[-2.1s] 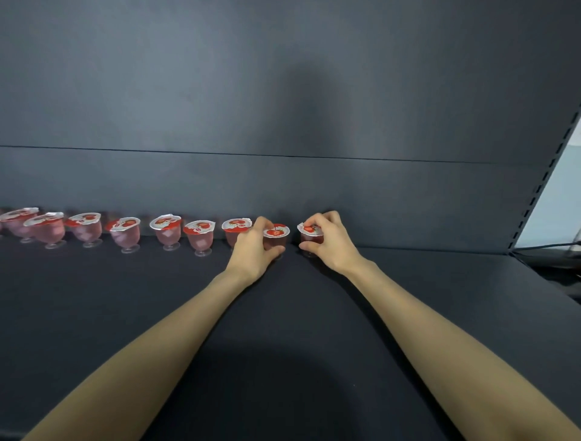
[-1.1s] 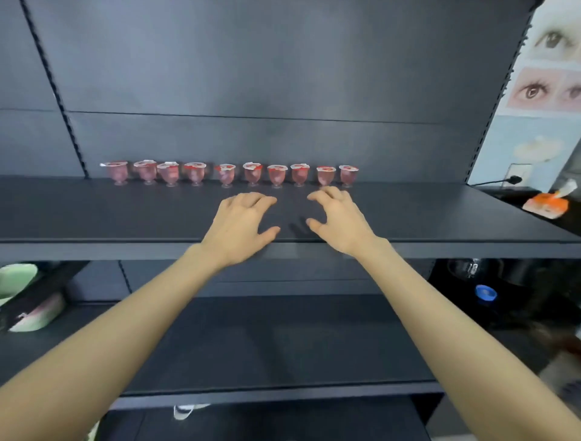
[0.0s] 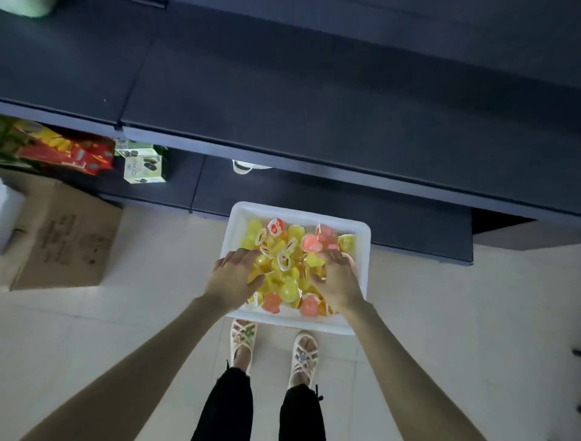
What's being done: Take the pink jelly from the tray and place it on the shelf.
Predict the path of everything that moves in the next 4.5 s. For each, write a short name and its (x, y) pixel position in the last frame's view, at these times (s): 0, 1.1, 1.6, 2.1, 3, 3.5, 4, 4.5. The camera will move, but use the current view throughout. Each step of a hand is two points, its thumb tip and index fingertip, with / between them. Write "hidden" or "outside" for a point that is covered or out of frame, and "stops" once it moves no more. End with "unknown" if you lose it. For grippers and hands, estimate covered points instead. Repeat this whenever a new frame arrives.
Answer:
pink jelly cup: (271, 302) (274, 303) (272, 295) (389, 326) hidden hidden hidden outside
pink jelly cup: (310, 306) (309, 306) (311, 304) (432, 332) hidden hidden hidden outside
left hand: (263, 271)/(260, 247) (281, 297)/(274, 284) (278, 296)/(265, 287) (391, 328)/(392, 323) unknown
right hand: (311, 269)/(315, 249) (302, 302)/(314, 294) (311, 301)/(324, 293) (442, 326)/(435, 334) unknown

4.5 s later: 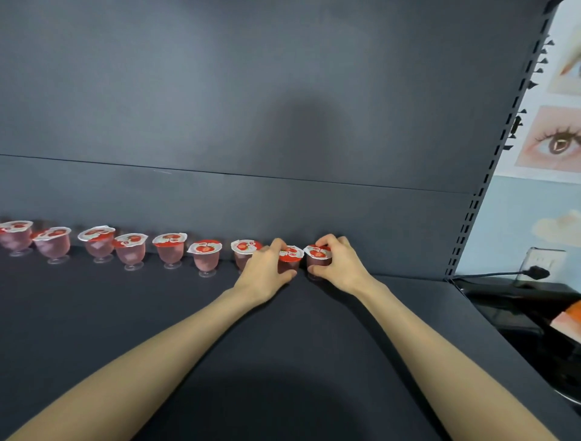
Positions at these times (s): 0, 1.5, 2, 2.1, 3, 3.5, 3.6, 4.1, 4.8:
right hand: (310, 269)/(315, 245) outside outside outside outside outside outside outside unknown

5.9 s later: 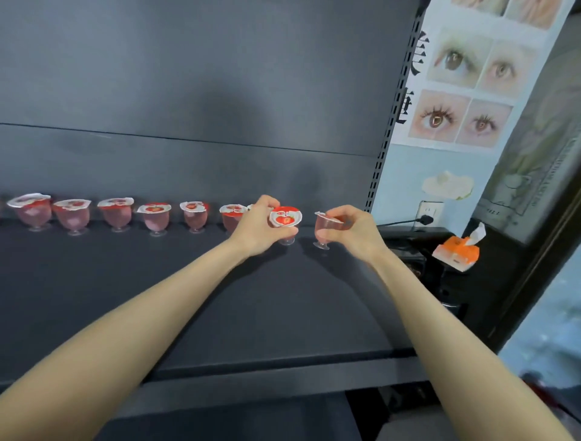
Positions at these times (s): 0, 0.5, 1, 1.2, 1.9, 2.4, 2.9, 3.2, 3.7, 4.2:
pink jelly cup: (285, 222) (295, 214) (294, 215) (294, 216) (267, 230) (267, 230) (267, 230) hidden hidden hidden
pink jelly cup: (327, 228) (321, 219) (317, 218) (318, 218) (296, 230) (296, 230) (296, 230) hidden hidden hidden
left hand: (296, 231)/(279, 208) (300, 223)/(292, 204) (292, 225)/(285, 212) (289, 225)/(283, 208) (200, 244)/(194, 199) outside outside outside outside outside
right hand: (318, 236)/(325, 219) (315, 227)/(316, 211) (313, 229)/(312, 209) (314, 230)/(315, 210) (263, 242)/(265, 205) outside outside outside outside outside

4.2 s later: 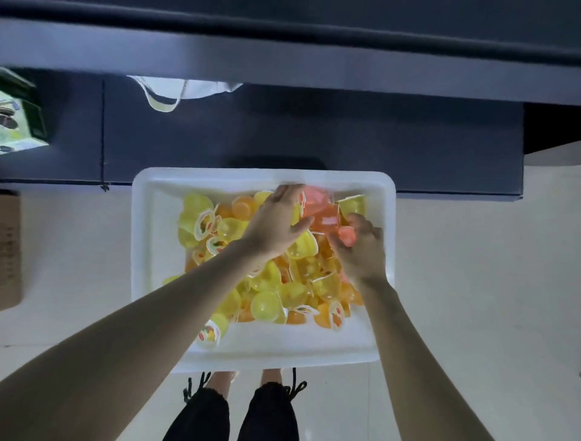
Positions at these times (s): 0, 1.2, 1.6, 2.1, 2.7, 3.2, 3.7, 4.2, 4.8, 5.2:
pink jelly cup: (313, 198) (279, 230) hidden hidden hidden hidden hidden hidden hidden hidden
pink jelly cup: (324, 219) (340, 251) hidden hidden hidden hidden hidden hidden hidden hidden
left hand: (312, 214)/(303, 184) (297, 229)/(274, 220) unknown
right hand: (329, 230)/(345, 212) (322, 250)/(342, 231) unknown

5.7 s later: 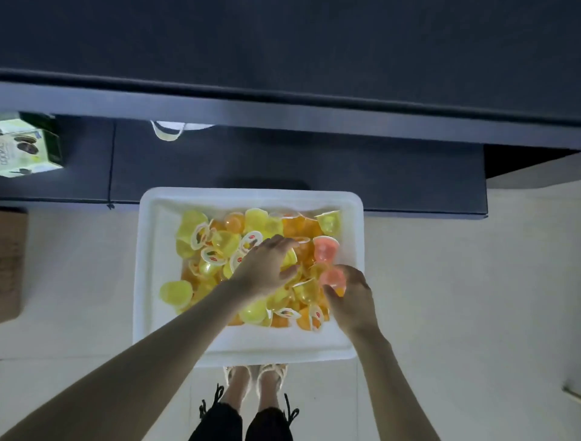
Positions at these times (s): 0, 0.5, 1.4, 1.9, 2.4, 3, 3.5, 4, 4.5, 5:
pink jelly cup: (325, 249) (325, 249) (320, 259) (319, 266) (307, 270) hidden hidden hidden hidden hidden
pink jelly cup: (332, 277) (332, 277) (325, 293) (324, 298) (337, 298) hidden hidden hidden hidden hidden
left hand: (299, 262)/(299, 238) (326, 246)/(321, 231) (323, 260)/(318, 246) (323, 266)/(325, 252) (310, 271)/(314, 257) unknown
right hand: (327, 284)/(331, 265) (322, 285)/(340, 267) (309, 295)/(332, 276) (311, 294)/(328, 280) (331, 289)/(334, 281) unknown

